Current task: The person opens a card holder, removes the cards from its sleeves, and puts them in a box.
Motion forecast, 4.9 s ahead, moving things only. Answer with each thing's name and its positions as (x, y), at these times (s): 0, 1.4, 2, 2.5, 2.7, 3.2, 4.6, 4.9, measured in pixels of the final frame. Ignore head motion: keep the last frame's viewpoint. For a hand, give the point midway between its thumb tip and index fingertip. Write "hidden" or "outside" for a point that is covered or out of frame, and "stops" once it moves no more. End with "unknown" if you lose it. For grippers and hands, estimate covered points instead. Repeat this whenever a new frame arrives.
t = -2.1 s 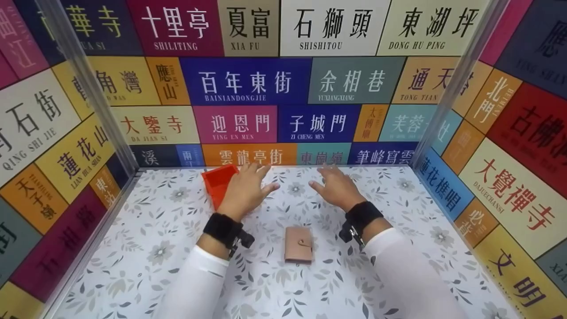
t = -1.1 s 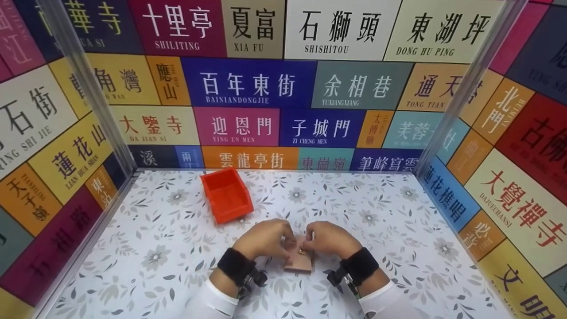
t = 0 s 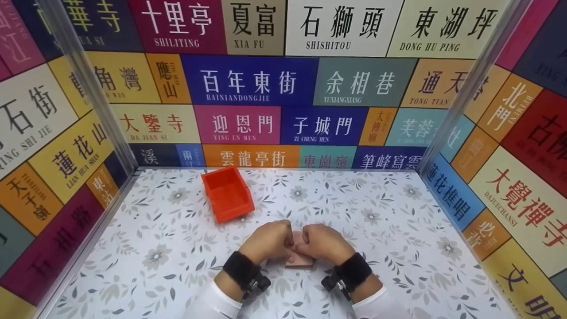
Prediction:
left hand: (298, 247) (297, 245) (296, 245) (297, 243) (298, 241) (306, 223) (292, 230) (291, 235)
right hand: (308, 241) (312, 238) (314, 243) (319, 233) (316, 227) (311, 223) (328, 230) (329, 231)

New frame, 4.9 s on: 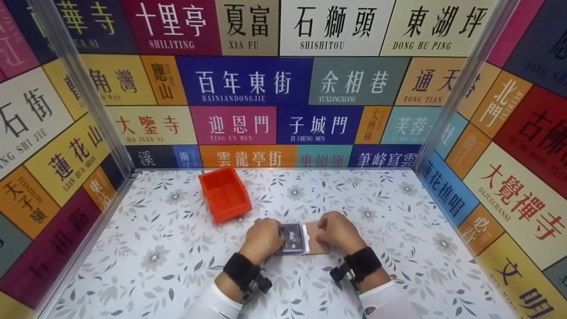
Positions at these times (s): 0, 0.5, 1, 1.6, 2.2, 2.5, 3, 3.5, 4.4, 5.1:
black card with white lettering: (291, 238) (293, 238) (294, 238) (296, 238) (296, 236) (296, 235) (297, 233) (312, 225) (298, 214) (297, 214)
left hand: (288, 233) (292, 235) (295, 235) (296, 235) (296, 235) (296, 236) (296, 236) (295, 235) (295, 204) (296, 206)
right hand: (326, 229) (321, 225) (314, 226) (311, 227) (309, 224) (308, 226) (309, 225) (321, 216) (310, 207) (308, 208)

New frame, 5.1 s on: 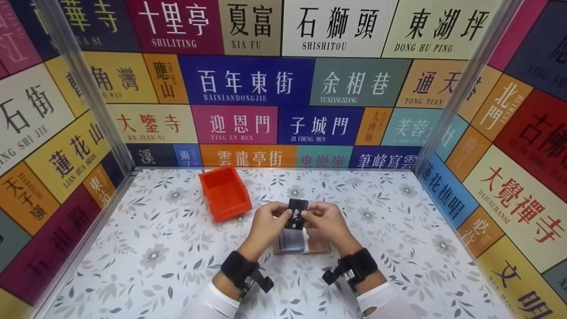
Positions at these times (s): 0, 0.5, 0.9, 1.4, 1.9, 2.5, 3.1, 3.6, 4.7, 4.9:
black card with white lettering: (297, 214) (292, 210) (278, 202) (252, 191) (235, 192) (235, 203) hidden hidden (227, 205) (227, 205)
left hand: (296, 206) (292, 202) (281, 195) (255, 188) (236, 191) (236, 198) (238, 204) (247, 201) (294, 228) (294, 232)
right hand: (308, 208) (310, 207) (314, 214) (318, 230) stops

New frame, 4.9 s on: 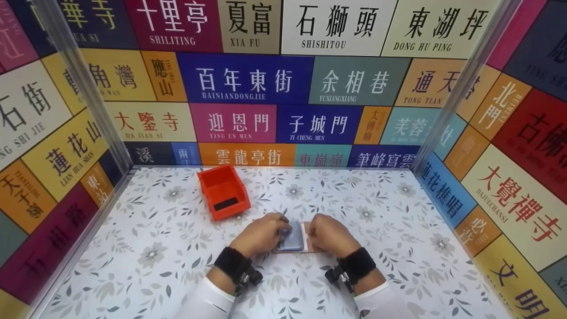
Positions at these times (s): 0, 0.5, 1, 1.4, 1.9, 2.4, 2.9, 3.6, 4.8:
right hand: (318, 232) (318, 233) (318, 232) (317, 227) (301, 231) (304, 234) (315, 220) (322, 219) (310, 226)

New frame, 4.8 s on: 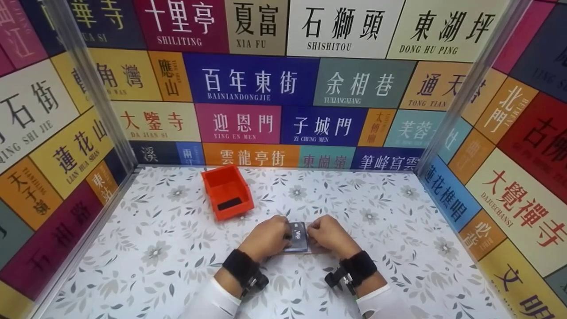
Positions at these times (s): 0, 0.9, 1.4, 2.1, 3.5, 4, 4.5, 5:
black card with white lettering: (297, 237) (297, 235) (301, 234) (309, 232) (302, 213) (301, 214) (299, 212) (280, 200)
left hand: (295, 237) (294, 238) (294, 239) (293, 240) (303, 209) (303, 209) (300, 207) (283, 197)
right hand: (313, 227) (308, 226) (312, 225) (317, 225) (312, 211) (310, 211) (311, 210) (315, 216)

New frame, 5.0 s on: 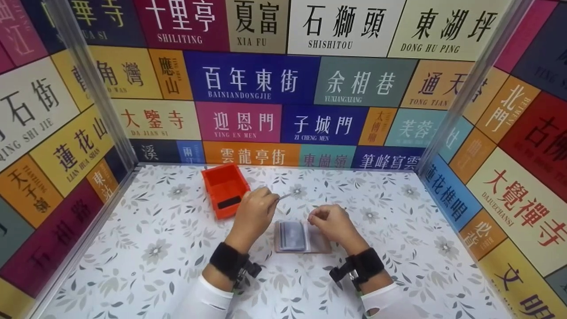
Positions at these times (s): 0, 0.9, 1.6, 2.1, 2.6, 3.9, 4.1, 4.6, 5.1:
black card with white lettering: (280, 198) (239, 193) (236, 201) (236, 199) (236, 198) (230, 200) stops
left hand: (283, 195) (241, 190) (238, 196) (239, 199) (248, 200) (293, 229) stops
right hand: (315, 215) (317, 232) (317, 232) (316, 232) (316, 232) (318, 231) (318, 231) (317, 231) (308, 228)

